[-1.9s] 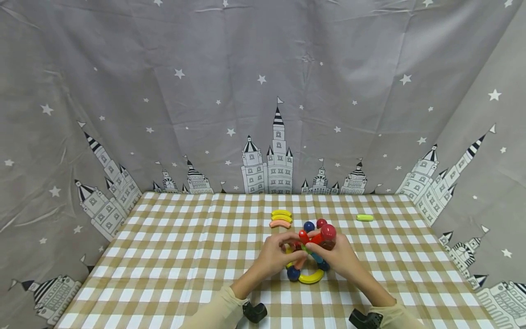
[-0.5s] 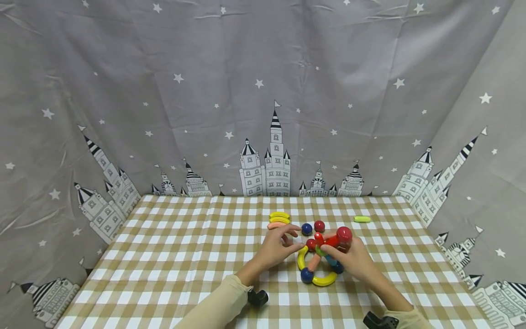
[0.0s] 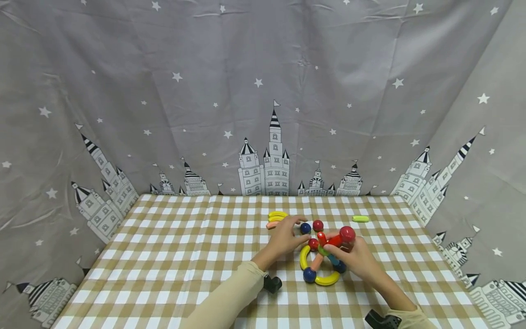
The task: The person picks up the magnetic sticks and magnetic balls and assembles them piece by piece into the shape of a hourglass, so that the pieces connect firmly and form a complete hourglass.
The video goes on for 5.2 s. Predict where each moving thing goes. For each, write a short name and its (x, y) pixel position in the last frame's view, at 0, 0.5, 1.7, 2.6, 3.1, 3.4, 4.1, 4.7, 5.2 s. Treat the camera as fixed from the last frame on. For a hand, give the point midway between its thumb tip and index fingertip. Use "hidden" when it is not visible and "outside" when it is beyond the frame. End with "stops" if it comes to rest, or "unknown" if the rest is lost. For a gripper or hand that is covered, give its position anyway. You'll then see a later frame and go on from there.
dark blue magnetic ball: (305, 228) (305, 228) (309, 222) (316, 227) (317, 230) stops
left hand: (299, 228) (299, 227) (302, 221) (308, 225) (310, 229) (310, 229) (308, 229) (294, 233) (287, 234)

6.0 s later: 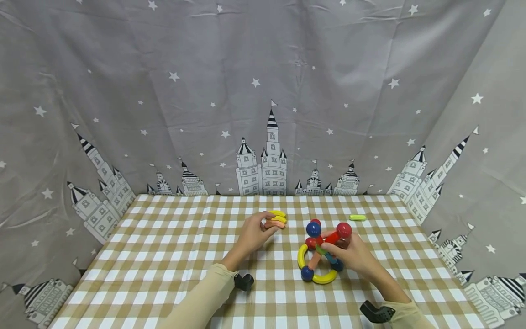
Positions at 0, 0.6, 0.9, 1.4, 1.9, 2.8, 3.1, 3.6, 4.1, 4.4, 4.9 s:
pink curved magnetic stick: (275, 224) (279, 225) (284, 227) (285, 228) (289, 221) (314, 212) (315, 213) (316, 214) (316, 213) (316, 217) (318, 220)
left hand: (268, 222) (271, 223) (277, 225) (278, 227) (287, 216) (311, 205) (310, 206) (306, 209) (307, 209) (308, 213) (309, 216)

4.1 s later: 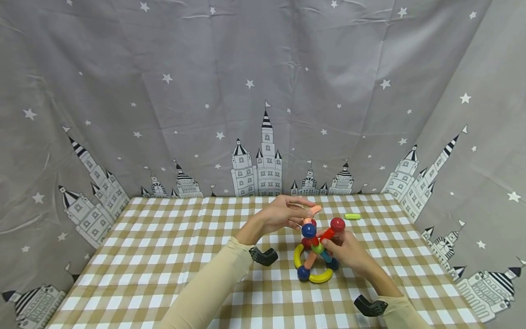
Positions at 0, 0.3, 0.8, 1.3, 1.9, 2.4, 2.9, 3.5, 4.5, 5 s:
dark blue magnetic ball: (308, 230) (308, 233) (308, 236) (308, 237) (305, 238) (304, 240) (302, 243) (301, 244) stops
pink curved magnetic stick: (311, 213) (311, 217) (313, 219) (314, 221) (308, 221) (305, 223) (298, 227) (296, 228) stops
left hand: (303, 209) (304, 213) (305, 215) (305, 216) (298, 217) (295, 218) (288, 221) (284, 224) (282, 225) (281, 227)
right hand: (308, 237) (307, 236) (307, 235) (307, 235) (308, 237) (309, 244) (309, 244) (309, 244) (334, 220) (346, 210)

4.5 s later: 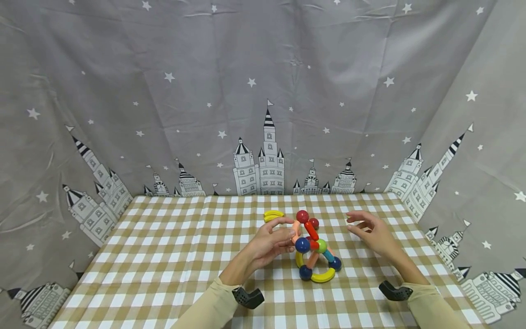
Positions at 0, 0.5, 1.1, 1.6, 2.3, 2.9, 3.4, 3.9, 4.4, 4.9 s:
light green magnetic stick: (355, 215) (355, 215) (355, 217) (354, 218) (353, 216) (349, 219) (341, 224) (329, 231) (324, 235) (325, 235)
right hand: (336, 219) (348, 210) (342, 214) (341, 216) (341, 214) (339, 218) (329, 221) (319, 228) (313, 231) (319, 226)

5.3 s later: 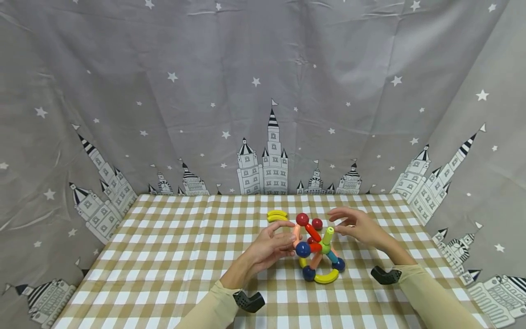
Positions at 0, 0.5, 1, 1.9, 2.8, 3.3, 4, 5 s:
red magnetic ball: (317, 224) (317, 224) (318, 225) (322, 225) (337, 216) (339, 219) (334, 225) (330, 225)
right hand: (321, 221) (312, 220) (307, 224) (309, 225) (324, 216) (325, 221) (320, 225) (323, 225)

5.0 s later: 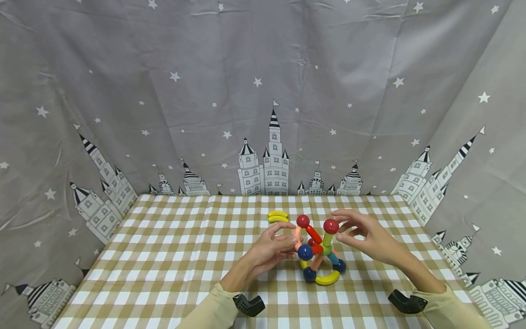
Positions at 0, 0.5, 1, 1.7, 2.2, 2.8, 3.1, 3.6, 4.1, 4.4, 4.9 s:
magnetic stick-and-ball structure with yellow ring base: (321, 255) (321, 255) (321, 255) (300, 253) (280, 253) (276, 254) (274, 251) stops
dark blue magnetic ball: (305, 252) (305, 252) (305, 253) (281, 251) (259, 252) (255, 251) (253, 249) stops
pink curved magnetic stick: (298, 235) (298, 235) (298, 236) (275, 235) (255, 235) (251, 234) (250, 233) stops
light green magnetic stick: (328, 239) (328, 239) (328, 239) (305, 238) (285, 237) (280, 237) (279, 235) stops
red magnetic ball: (331, 226) (331, 226) (331, 227) (307, 225) (285, 225) (281, 224) (279, 223) stops
left hand: (286, 231) (286, 231) (286, 232) (264, 231) (245, 232) (240, 230) (238, 229) stops
right hand: (324, 225) (328, 253) (327, 261) (307, 261) (288, 261) (284, 260) (283, 258) (280, 255) (278, 218) (270, 211) (266, 212)

